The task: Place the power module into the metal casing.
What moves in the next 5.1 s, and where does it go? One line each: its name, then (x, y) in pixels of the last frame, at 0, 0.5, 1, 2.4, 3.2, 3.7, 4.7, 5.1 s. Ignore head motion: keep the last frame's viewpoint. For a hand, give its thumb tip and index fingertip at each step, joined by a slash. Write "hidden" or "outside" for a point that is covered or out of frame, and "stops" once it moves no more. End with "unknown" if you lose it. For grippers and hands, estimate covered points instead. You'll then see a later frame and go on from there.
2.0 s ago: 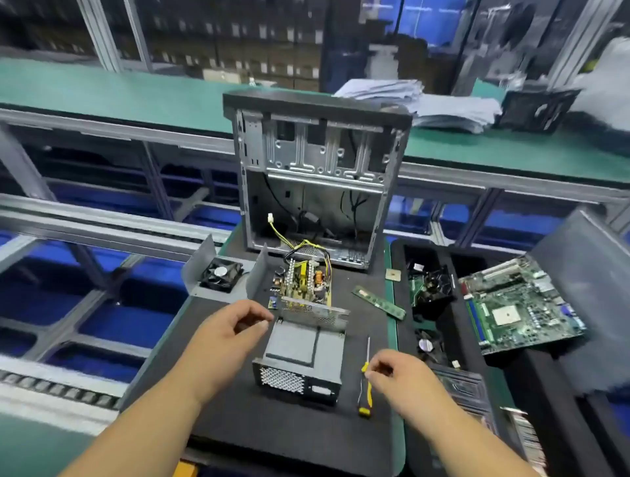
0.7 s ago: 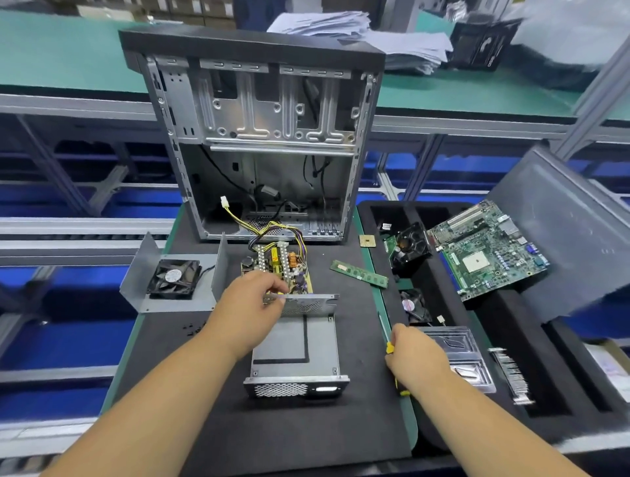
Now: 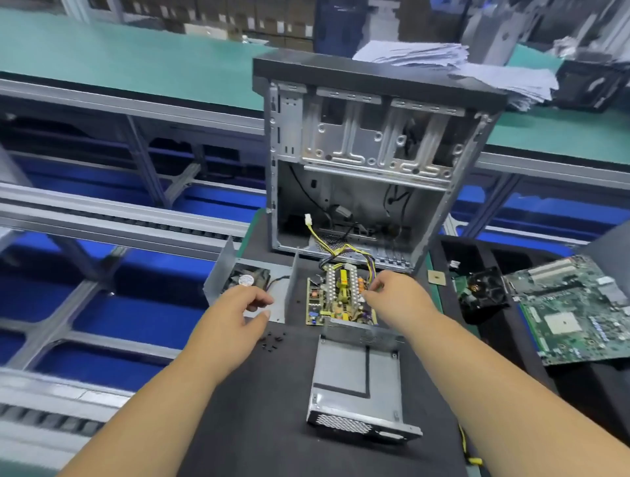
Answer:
power module circuit board with wires: (340, 296) (336, 296) (360, 276) (451, 267) (442, 299) (438, 328) (386, 354) (384, 355)
U-shaped vented metal casing: (359, 381) (359, 381) (359, 381) (361, 357) (388, 369) stops
left hand: (266, 311)/(275, 304) (248, 302)/(258, 295) (274, 303)/(282, 297) (335, 315)/(321, 322) (365, 323)/(347, 332) (313, 231)/(342, 255) (300, 243)/(280, 235) (342, 268)/(350, 251)
right hand: (366, 290)/(374, 293) (320, 289)/(355, 272) (357, 257)/(379, 245) (463, 251)/(474, 231) (454, 292)/(452, 247) (447, 328)/(434, 266) (390, 354)/(374, 307) (390, 352)/(373, 307)

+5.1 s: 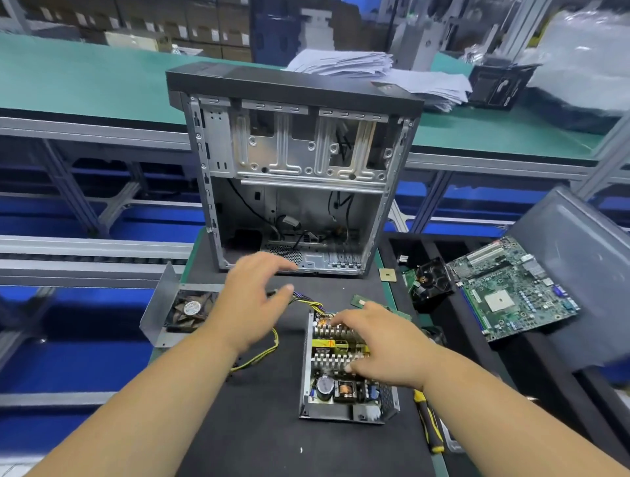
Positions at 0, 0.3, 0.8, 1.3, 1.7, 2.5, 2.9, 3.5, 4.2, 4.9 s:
left hand: (289, 284)/(296, 265) (341, 369)/(343, 317) (341, 369)/(344, 324) (341, 375)/(343, 332) (343, 375)/(342, 331) (298, 313)/(312, 305) (295, 304)/(307, 301) (310, 329)/(312, 313) (312, 332)/(312, 310) (293, 329)/(296, 313)
right hand: (347, 362)/(326, 318) (348, 360)/(333, 319) (391, 324)/(384, 293) (377, 328)/(367, 308) (364, 354)/(345, 306) (334, 377)/(334, 327) (331, 381)/(332, 335) (328, 382)/(328, 335) (327, 385)/(327, 336) (407, 329)/(401, 323)

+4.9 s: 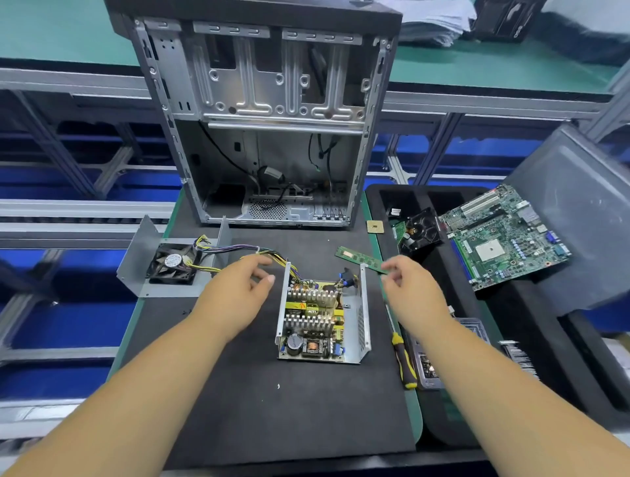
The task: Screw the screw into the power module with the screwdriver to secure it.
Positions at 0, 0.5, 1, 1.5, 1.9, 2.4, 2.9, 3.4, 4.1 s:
yellow and black screwdriver: (400, 347) (408, 353) (412, 356) (399, 268) (266, 289) (132, 268) (127, 285) (59, 254) (64, 233)
small black screw: hidden hidden hidden hidden hidden hidden (161, 309) (126, 284) (162, 256)
left hand: (268, 276)/(272, 262) (266, 298)/(274, 286) (269, 310)/(276, 296) (266, 257)/(280, 252) (209, 267)/(217, 276) (144, 294)/(152, 296) (133, 301)/(140, 300) (136, 287)/(150, 283) (168, 259)/(176, 256)
right hand: (385, 276)/(380, 270) (387, 332)/(398, 324) (393, 336)/(398, 328) (353, 253)/(340, 250) (273, 284)/(264, 266) (214, 251)/(218, 253) (187, 286)/(192, 280) (182, 250)/(184, 249) (231, 223)/(231, 225)

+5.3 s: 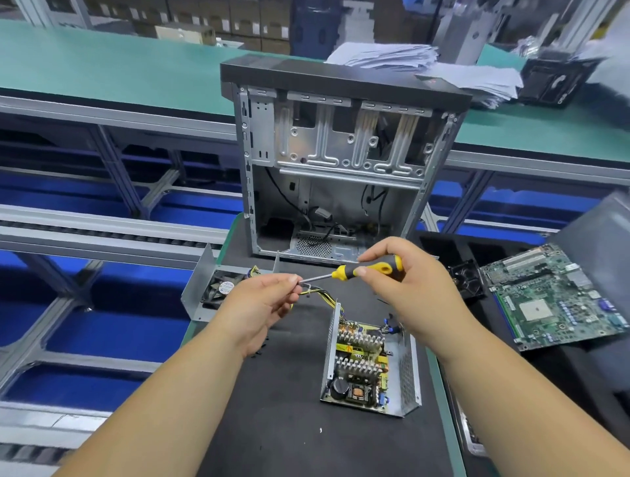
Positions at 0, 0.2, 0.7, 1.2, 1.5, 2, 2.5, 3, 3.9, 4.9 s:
yellow and black screwdriver: (350, 271) (363, 274) (455, 322) (473, 368) (455, 376) (433, 392) (422, 393) (420, 392) (413, 392) (413, 387)
small black screw: (298, 282) (314, 277) (394, 326) (425, 383) (413, 396) (404, 417) (396, 417) stops
left hand: (294, 279)/(302, 281) (311, 274)/(321, 275) (351, 321)/(354, 306) (363, 356)/(365, 325) (376, 385)/(381, 331) (371, 375)/(381, 329) stops
right hand: (357, 268)/(361, 263) (371, 269)/(374, 269) (468, 316)/(476, 318) (479, 361)/(488, 360) (461, 369)/(467, 366) (437, 386)/(441, 384) (424, 385)/(428, 383) (422, 386)/(425, 382) (417, 389)/(404, 383) (402, 373)/(400, 345)

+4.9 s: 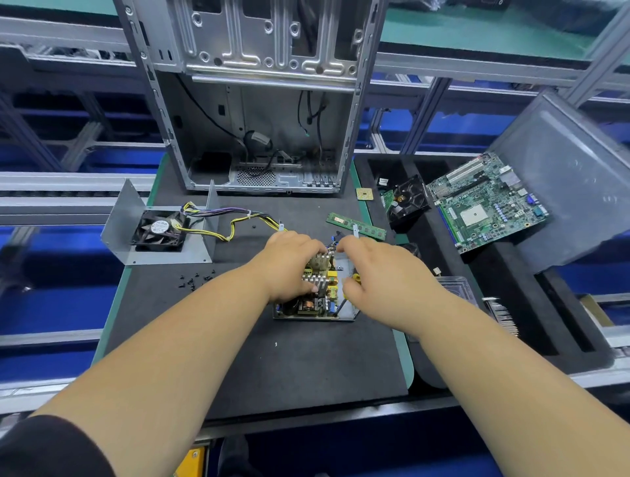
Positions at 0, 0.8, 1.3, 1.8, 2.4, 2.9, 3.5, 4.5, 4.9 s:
right hand: (342, 272)/(340, 249) (341, 273)/(354, 267) (339, 275)/(345, 257) (341, 267)/(348, 257) (350, 271)/(342, 240) (343, 270)/(341, 244) (351, 276)/(336, 240) (348, 277)/(354, 274) (348, 276)/(342, 255)

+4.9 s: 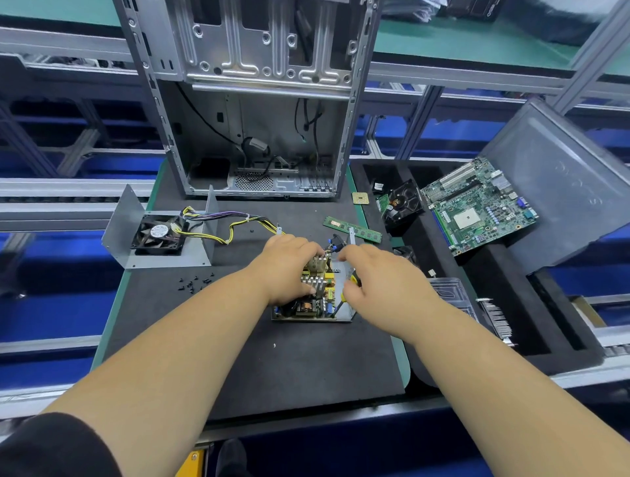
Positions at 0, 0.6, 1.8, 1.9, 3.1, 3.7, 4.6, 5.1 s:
yellow and black screwdriver: (349, 291) (351, 292) (352, 294) (350, 292) (351, 283) (275, 216) (240, 223) (352, 201)
small black screw: hidden hidden hidden hidden hidden hidden (198, 242) (287, 217)
left hand: (318, 287)/(323, 247) (318, 287)/(323, 247) (319, 287)/(324, 248) (318, 287)/(323, 247) (312, 260)/(314, 229) (184, 235)/(192, 225) (166, 235)/(179, 228) (274, 215)/(288, 213)
right hand: (345, 276)/(338, 256) (340, 280)/(351, 276) (342, 272)/(364, 270) (347, 276)/(357, 272) (349, 253)/(368, 260) (292, 195)/(294, 208) (252, 207)/(253, 217) (381, 180)/(373, 193)

